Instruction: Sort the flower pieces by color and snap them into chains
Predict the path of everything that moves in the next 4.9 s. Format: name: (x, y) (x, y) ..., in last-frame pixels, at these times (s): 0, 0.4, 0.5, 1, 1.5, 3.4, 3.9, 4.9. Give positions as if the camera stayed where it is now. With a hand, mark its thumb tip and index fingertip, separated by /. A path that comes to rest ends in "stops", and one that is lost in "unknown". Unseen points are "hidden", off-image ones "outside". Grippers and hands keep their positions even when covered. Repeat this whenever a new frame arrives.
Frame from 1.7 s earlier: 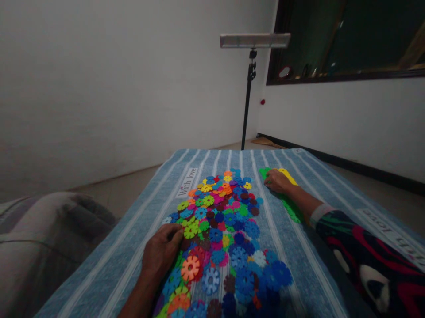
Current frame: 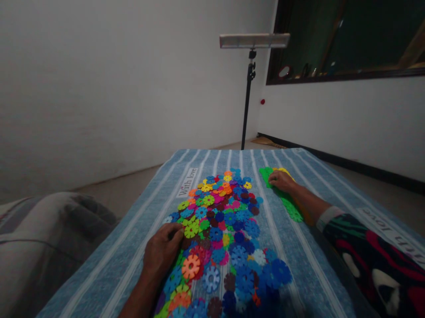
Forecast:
green flower piece: hidden hidden hidden hidden hidden (230, 217) (230, 214) (270, 181)
right hand: (271, 183)/(268, 184) (272, 182)/(271, 184) (270, 184)/(272, 185) (269, 186)/(272, 186) (269, 187)/(270, 184) (235, 238)/(238, 230) (233, 215)/(231, 214) (272, 180)/(269, 182)

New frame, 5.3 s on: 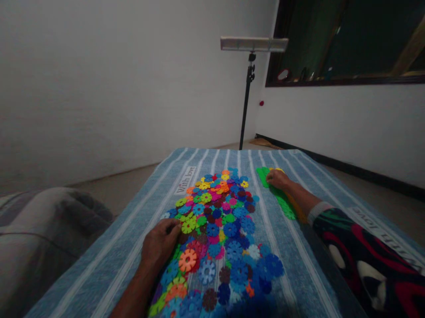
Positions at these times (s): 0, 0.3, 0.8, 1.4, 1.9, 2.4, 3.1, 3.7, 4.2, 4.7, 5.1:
green flower piece: hidden hidden hidden (226, 210) (230, 208) (267, 182) (264, 182) (266, 184) (268, 187) hidden hidden
right hand: (269, 182)/(266, 183) (270, 182)/(267, 183) (234, 213)/(233, 213) (231, 221)/(233, 219) (234, 214)/(236, 215) (268, 182)/(268, 184) (269, 183)/(261, 183) (268, 185)/(264, 189) (239, 208)/(237, 208) unknown

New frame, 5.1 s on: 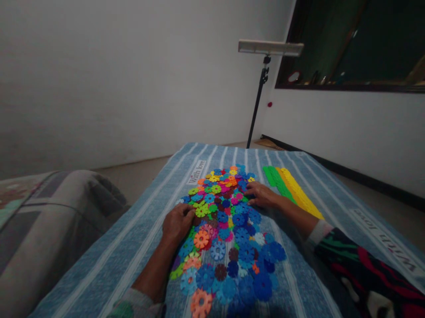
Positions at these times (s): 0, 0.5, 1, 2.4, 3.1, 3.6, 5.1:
right hand: (248, 204)/(245, 198) (243, 204)/(245, 201) (243, 196)/(244, 200) (273, 182)/(273, 184) (268, 187)/(266, 189) unknown

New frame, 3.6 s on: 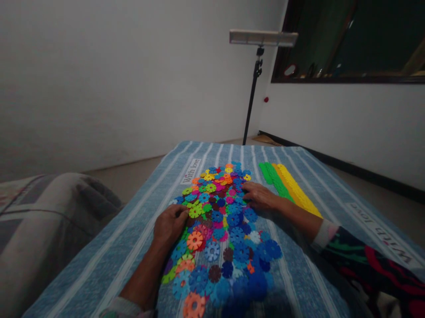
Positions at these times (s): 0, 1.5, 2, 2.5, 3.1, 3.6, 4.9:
green flower piece: hidden hidden hidden hidden (247, 192) (267, 175) (268, 180)

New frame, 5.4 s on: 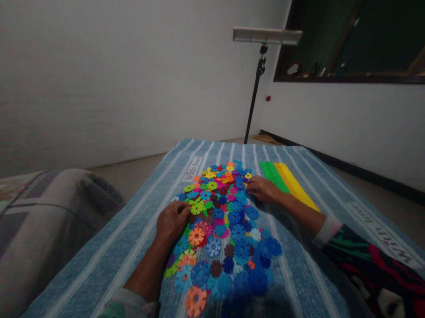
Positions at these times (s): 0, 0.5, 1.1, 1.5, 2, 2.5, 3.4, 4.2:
right hand: (248, 192)/(248, 196) (238, 205)/(236, 204) (241, 232)/(237, 226) (246, 229)/(243, 227) (238, 250)/(237, 236) (239, 246)/(238, 234) (241, 265)/(236, 238) (242, 265)/(239, 240)

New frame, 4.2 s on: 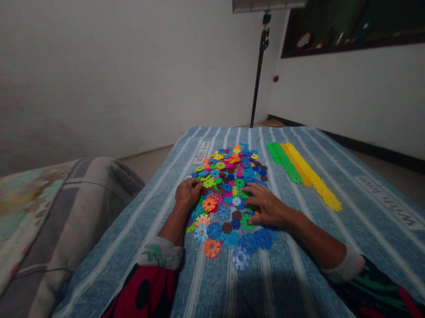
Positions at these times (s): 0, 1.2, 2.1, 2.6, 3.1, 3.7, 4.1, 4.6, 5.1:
green flower piece: (248, 221) (286, 174) (296, 180) stops
yellow flower piece: hidden (232, 190) (232, 190) hidden hidden hidden hidden (233, 191) (298, 177)
right hand: (247, 227)/(244, 209) (286, 170)/(284, 174) (306, 166)/(299, 166) (274, 176)/(269, 178) (250, 209)/(249, 207) (251, 198)/(249, 201) (233, 194)/(235, 195) (231, 192)/(230, 192) (295, 177)/(293, 180)

